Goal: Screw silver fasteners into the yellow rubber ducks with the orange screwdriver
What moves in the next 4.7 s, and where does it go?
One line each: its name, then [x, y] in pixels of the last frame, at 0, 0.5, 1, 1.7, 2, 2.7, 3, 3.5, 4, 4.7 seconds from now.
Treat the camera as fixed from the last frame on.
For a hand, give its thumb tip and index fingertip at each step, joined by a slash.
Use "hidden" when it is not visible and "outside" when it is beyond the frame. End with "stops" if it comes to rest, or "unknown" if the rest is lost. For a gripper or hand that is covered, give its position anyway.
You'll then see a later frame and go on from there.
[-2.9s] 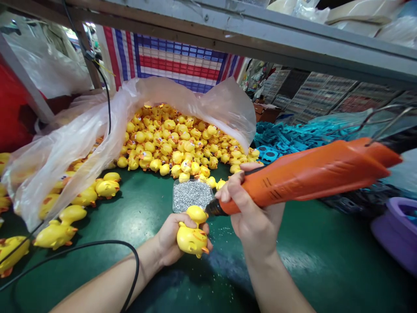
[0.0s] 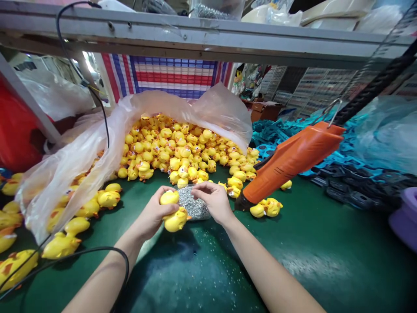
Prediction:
orange electric screwdriver: [290, 163] [290, 163] [290, 163] [290, 163] [290, 163] [286, 173] [283, 187] [277, 195] [276, 204] [259, 225]
yellow rubber duck: [173, 211] [177, 222] [173, 209] [169, 209] [174, 210] [192, 234] [193, 237] [193, 241] [187, 231] [184, 238]
left hand: [181, 207]/[174, 192] [190, 219]/[180, 202] [181, 196]/[178, 191] [178, 195]/[175, 191] [181, 197]/[178, 193] [202, 229]/[198, 212] [204, 232]/[201, 215] [203, 237]/[199, 225] [196, 227]/[192, 216] [191, 236]/[189, 223]
right hand: [188, 191]/[189, 192] [181, 209]/[181, 204] [182, 201]/[182, 205] [175, 208]/[172, 213] [223, 193]/[223, 192] [268, 188]/[249, 170] [261, 204]/[241, 179] [243, 208]/[230, 190] [290, 215]/[245, 178] [236, 256]/[215, 210]

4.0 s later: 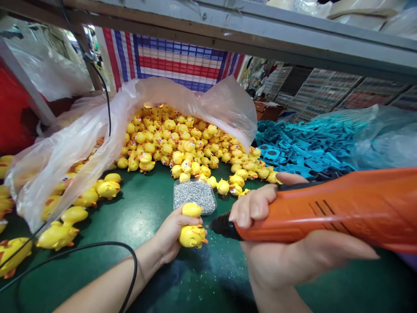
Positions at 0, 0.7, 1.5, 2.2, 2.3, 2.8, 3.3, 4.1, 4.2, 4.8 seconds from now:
orange electric screwdriver: [326, 211] [307, 233] [328, 142] stops
yellow rubber duck: [190, 166] [190, 166] [190, 166] [193, 165] [191, 167] [185, 177] [194, 208] [195, 214] [194, 215] [182, 203]
left hand: [202, 223]/[197, 212] [197, 232]/[195, 219] [147, 241]/[152, 231] [176, 172]/[188, 166] [172, 174]/[184, 168] [177, 181]/[169, 169] [182, 188]/[192, 195] [193, 196]/[195, 208] [190, 193]/[196, 208] [176, 184]/[186, 188]

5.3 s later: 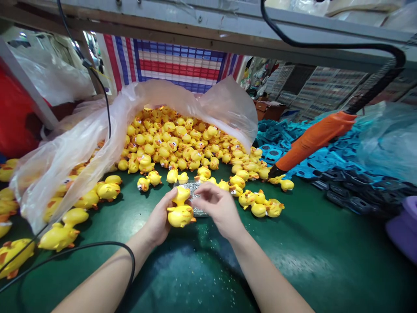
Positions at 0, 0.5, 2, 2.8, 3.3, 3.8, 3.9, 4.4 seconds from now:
orange electric screwdriver: [311, 143] [311, 165] [321, 193] [292, 233] [308, 180] [329, 140] stops
yellow rubber duck: [181, 209] [192, 229] [192, 231] [187, 232] [191, 248] hidden hidden hidden
yellow rubber duck: [149, 181] [149, 181] [149, 181] [149, 181] [149, 181] [149, 181] [150, 181] [173, 190]
left hand: [179, 188]/[189, 192] [192, 206]/[203, 211] [195, 208]/[203, 216] [193, 209]/[193, 215] [198, 220]/[204, 238] [146, 212]/[147, 200] [142, 194]/[151, 180] [179, 185]/[170, 184]
right hand: [192, 196]/[195, 194] [268, 177]/[267, 163] [247, 188]/[260, 174] [217, 220]/[226, 209] [258, 190]/[254, 173] [204, 198]/[201, 193] [198, 203]/[198, 203] [200, 185]/[200, 189]

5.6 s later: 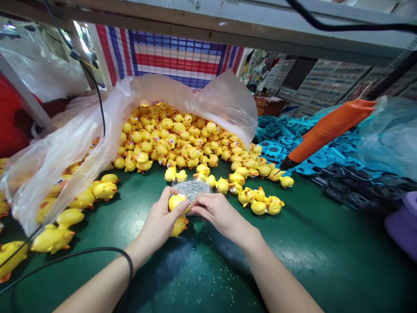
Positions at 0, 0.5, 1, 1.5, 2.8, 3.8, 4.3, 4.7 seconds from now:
orange electric screwdriver: [326, 132] [326, 132] [326, 132] [326, 132] [326, 132] [326, 132] [297, 162] [332, 179]
yellow rubber duck: hidden [184, 214] [177, 214] [177, 214] [191, 180] [183, 208] [200, 237] [202, 240]
right hand: [188, 209]/[190, 216] [187, 217]/[197, 228] [194, 189]/[193, 192] [189, 192]/[193, 196] [200, 193]/[200, 195] [228, 195]/[235, 192] [261, 186]/[256, 158] [257, 196]/[265, 172]

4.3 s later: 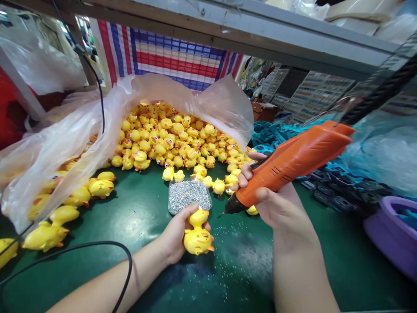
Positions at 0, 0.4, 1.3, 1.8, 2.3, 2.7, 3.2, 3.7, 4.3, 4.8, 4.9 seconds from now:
orange electric screwdriver: [290, 165] [321, 180] [302, 184] [317, 214] [307, 235] [334, 176] [308, 140] stops
yellow rubber duck: [198, 234] [199, 238] [198, 240] [196, 234] [193, 236] [182, 261] hidden hidden hidden hidden hidden
yellow rubber duck: [173, 175] [173, 175] [173, 175] [173, 175] [173, 175] [173, 175] [173, 175] [164, 175] [176, 191] [181, 209] [181, 211]
left hand: [197, 205]/[206, 216] [199, 208]/[206, 217] [200, 206]/[208, 221] [196, 204]/[205, 214] [195, 206]/[202, 216] [196, 228]/[198, 240] [160, 193]/[162, 191] [165, 179]/[174, 173] [183, 186]/[177, 175] [183, 189]/[188, 196] [184, 190]/[189, 199]
right hand: [258, 186]/[253, 160] [256, 194]/[262, 173] [229, 190]/[241, 178] [245, 218]/[254, 193] [215, 217]/[228, 209] [273, 175]/[293, 165] [195, 197]/[193, 194] [196, 191]/[195, 195] [195, 185]/[194, 187] [191, 193]/[193, 194] [191, 195]/[193, 195]

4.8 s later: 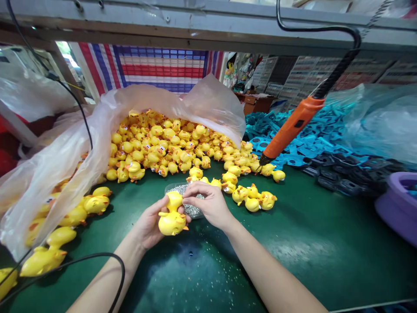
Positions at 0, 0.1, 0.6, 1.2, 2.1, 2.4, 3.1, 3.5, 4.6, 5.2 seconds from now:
orange electric screwdriver: [291, 130] [291, 130] [291, 130] [291, 130] [291, 130] [291, 130] [290, 177] [296, 183] [279, 189] [274, 226]
yellow rubber duck: [173, 217] [172, 218] [171, 212] [164, 207] [166, 210] [174, 218] [184, 231] [189, 237] [187, 241] [187, 236]
left hand: [173, 196]/[180, 202] [174, 197]/[181, 205] [170, 193]/[180, 198] [167, 189]/[165, 193] [171, 192]/[170, 195] [175, 197]/[186, 200] [187, 207]/[195, 213] [192, 212]/[199, 219] [192, 212]/[196, 222] [188, 209]/[194, 216]
right hand: [180, 198]/[183, 199] [180, 201]/[183, 201] [186, 202]/[188, 203] [184, 200]/[183, 199] [170, 211]/[178, 210] unknown

